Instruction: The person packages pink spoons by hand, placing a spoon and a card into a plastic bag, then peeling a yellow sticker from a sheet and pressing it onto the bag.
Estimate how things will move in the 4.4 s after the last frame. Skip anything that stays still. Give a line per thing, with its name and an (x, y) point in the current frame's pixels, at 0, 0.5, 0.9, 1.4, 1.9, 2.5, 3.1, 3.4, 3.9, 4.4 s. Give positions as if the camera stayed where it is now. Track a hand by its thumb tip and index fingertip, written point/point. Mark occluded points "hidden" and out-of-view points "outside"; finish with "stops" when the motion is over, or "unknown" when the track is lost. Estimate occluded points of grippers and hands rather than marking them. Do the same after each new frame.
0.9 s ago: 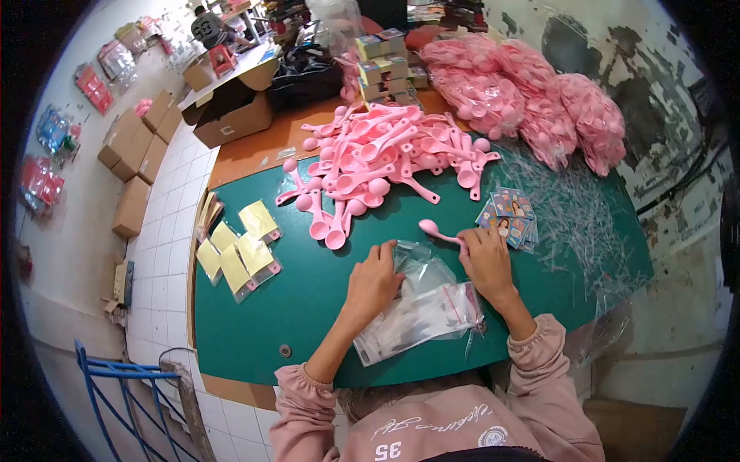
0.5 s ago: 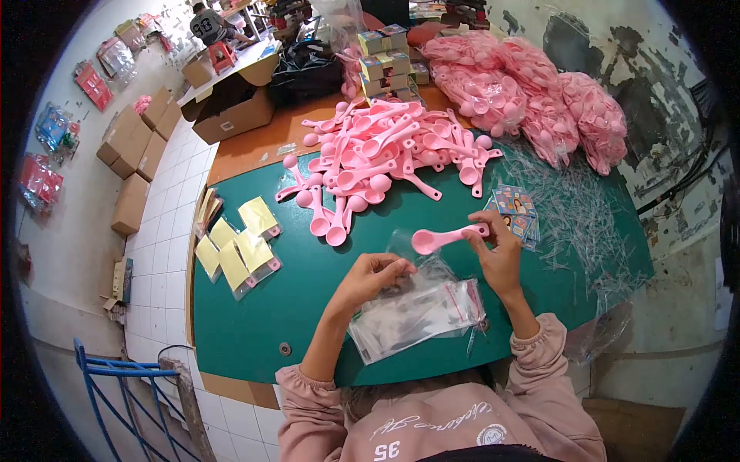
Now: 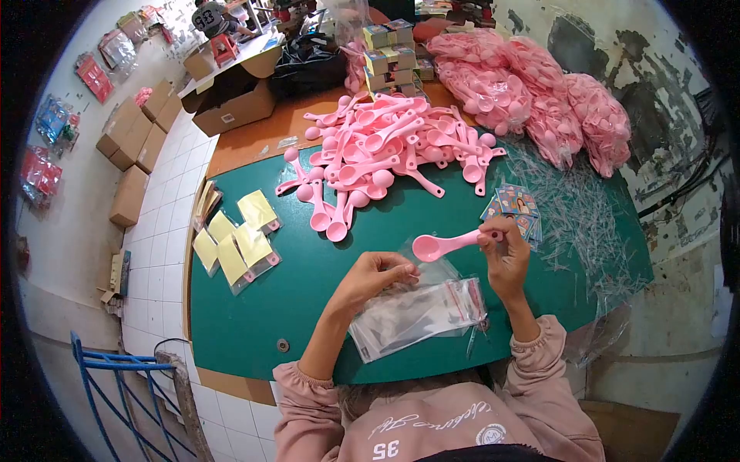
pink plastic spoon: (452, 243) (444, 253) (425, 283) (395, 291) (399, 284) (403, 290) (405, 295) (403, 295) (402, 296) (407, 301)
clear plastic bag: (421, 268) (427, 274) (420, 283) (409, 273) (411, 262) (413, 275) (415, 278) (415, 278) (413, 277) (418, 287)
printed card with yellow back: (518, 201) (518, 201) (518, 201) (518, 201) (525, 198) (462, 241) (461, 244) (466, 242) (464, 250) (454, 269)
left hand: (412, 267)/(417, 270) (416, 272)/(422, 275) (428, 278)/(437, 277) (403, 252)/(420, 260) (396, 243)/(418, 246) (412, 254)/(429, 258) (413, 256)/(428, 261) (411, 255)/(429, 261) (409, 253)/(428, 261) (417, 265)/(427, 263)
right hand: (476, 236)/(480, 230) (467, 240)/(472, 235) (437, 263)/(443, 243) (461, 263)/(437, 247) (519, 207)/(533, 185) (461, 254)/(470, 238) (469, 259)/(469, 244) (479, 233)/(471, 217) (489, 240)/(471, 226) (476, 247)/(463, 235)

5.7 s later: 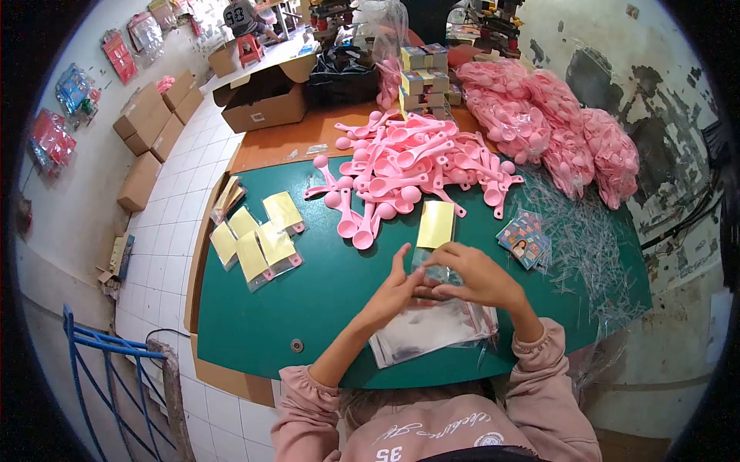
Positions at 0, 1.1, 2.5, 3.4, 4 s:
pink plastic spoon: hidden hidden (449, 277) (444, 284) (295, 259)
clear plastic bag: (434, 237) (433, 244) (439, 258) (434, 260) (282, 253)
printed card with yellow back: (436, 225) (434, 234) (437, 250) (433, 253) (281, 247)
left hand: (420, 269)/(408, 247) (416, 277)/(414, 252) (432, 291)/(430, 273) (429, 278)/(424, 269) (273, 241)/(247, 217)
right hand: (439, 288)/(434, 265) (425, 294)/(427, 282) (460, 283)/(462, 276) (455, 276)/(456, 270) (394, 182)/(400, 147)

